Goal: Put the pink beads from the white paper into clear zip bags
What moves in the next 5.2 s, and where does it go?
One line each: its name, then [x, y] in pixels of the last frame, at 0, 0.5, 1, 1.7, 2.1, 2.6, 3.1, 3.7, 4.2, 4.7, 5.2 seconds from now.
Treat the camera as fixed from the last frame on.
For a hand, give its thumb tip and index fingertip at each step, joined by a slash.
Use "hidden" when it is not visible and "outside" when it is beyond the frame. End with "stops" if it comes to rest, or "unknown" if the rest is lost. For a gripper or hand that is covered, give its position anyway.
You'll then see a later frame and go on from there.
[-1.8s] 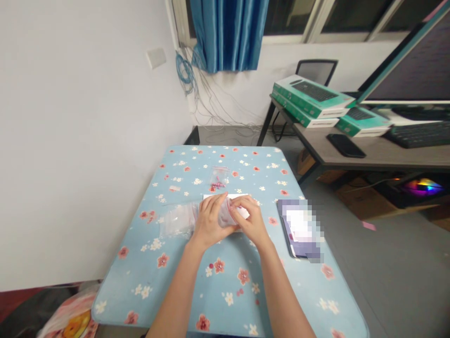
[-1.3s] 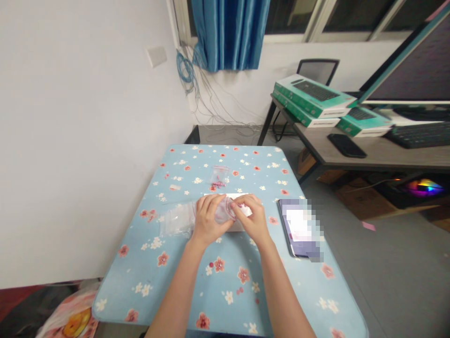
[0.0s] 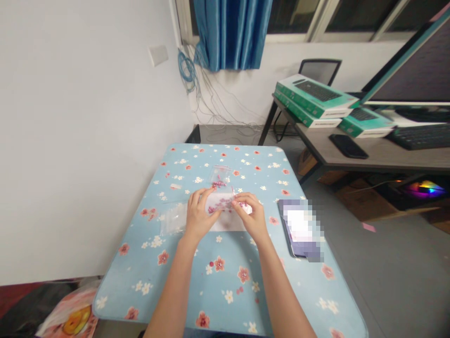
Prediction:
small clear zip bag: [219, 202] [212, 198] [206, 192] [208, 192] [209, 192] [212, 191] [214, 192] [217, 194] [217, 196] [217, 196] [209, 188]
left hand: [218, 207]/[215, 190] [209, 205]/[197, 184] [200, 198]/[192, 185] [203, 200]/[197, 184] [201, 197]/[198, 185] [202, 198]/[202, 187] [204, 194]/[201, 185] [206, 194]/[205, 189] [206, 196]/[206, 193] [205, 196]/[205, 193] [194, 191]/[189, 190]
right hand: [234, 202]/[233, 205] [225, 199]/[225, 204] [217, 194]/[218, 201] [217, 198]/[220, 205] [220, 199]/[220, 200] [225, 194]/[224, 185] [228, 194]/[226, 196] [229, 196]/[227, 198] [231, 196]/[230, 199] [230, 198]/[229, 200] [221, 194]/[220, 193]

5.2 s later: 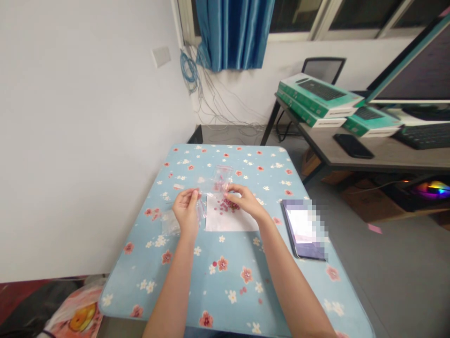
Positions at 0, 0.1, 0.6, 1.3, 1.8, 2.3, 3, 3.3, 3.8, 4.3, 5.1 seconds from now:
small clear zip bag: [212, 189] [211, 188] [214, 191] [179, 215] stops
small clear zip bag with pink beads: [223, 177] [223, 177] [223, 177] [223, 177] [223, 177] [223, 177] [223, 177] [223, 177] [222, 174] [229, 177] [229, 197]
left hand: [197, 191]/[193, 191] [197, 191]/[192, 191] [203, 193]/[196, 190] [164, 224]/[161, 216] [222, 195]/[229, 191] [228, 191]/[229, 191] [215, 180]/[212, 175] [217, 180]/[211, 176] [218, 182]/[216, 179] [226, 186]/[219, 176] [223, 201]/[227, 201]
right hand: [224, 194]/[223, 193] [225, 192]/[221, 194] [227, 198]/[229, 205] [237, 194]/[236, 192] [234, 193]/[234, 193] [238, 191]/[235, 189] [238, 185]/[235, 182] [229, 181]/[230, 180] [224, 182]/[225, 180] [236, 186]/[234, 187] [240, 193]/[235, 199]

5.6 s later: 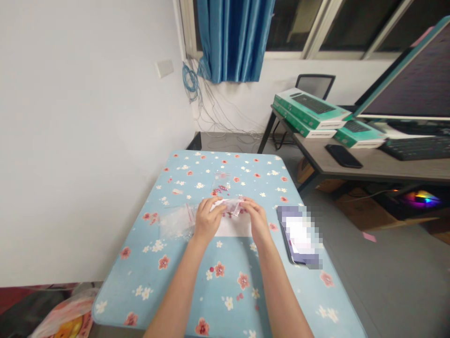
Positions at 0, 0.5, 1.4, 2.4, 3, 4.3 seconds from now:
small clear zip bag with pink beads: [231, 207] [229, 214] [228, 215] [230, 218] [234, 223] [227, 207]
left hand: [219, 208]/[227, 207] [235, 218]/[235, 213] [228, 213]/[229, 220] [232, 217]/[230, 212] [248, 250]/[241, 213] [225, 213]/[211, 190]
right hand: [241, 203]/[238, 206] [236, 207]/[236, 210] [233, 211]/[232, 213] [240, 212]/[240, 220] [241, 218]/[242, 226] [237, 205]/[236, 205]

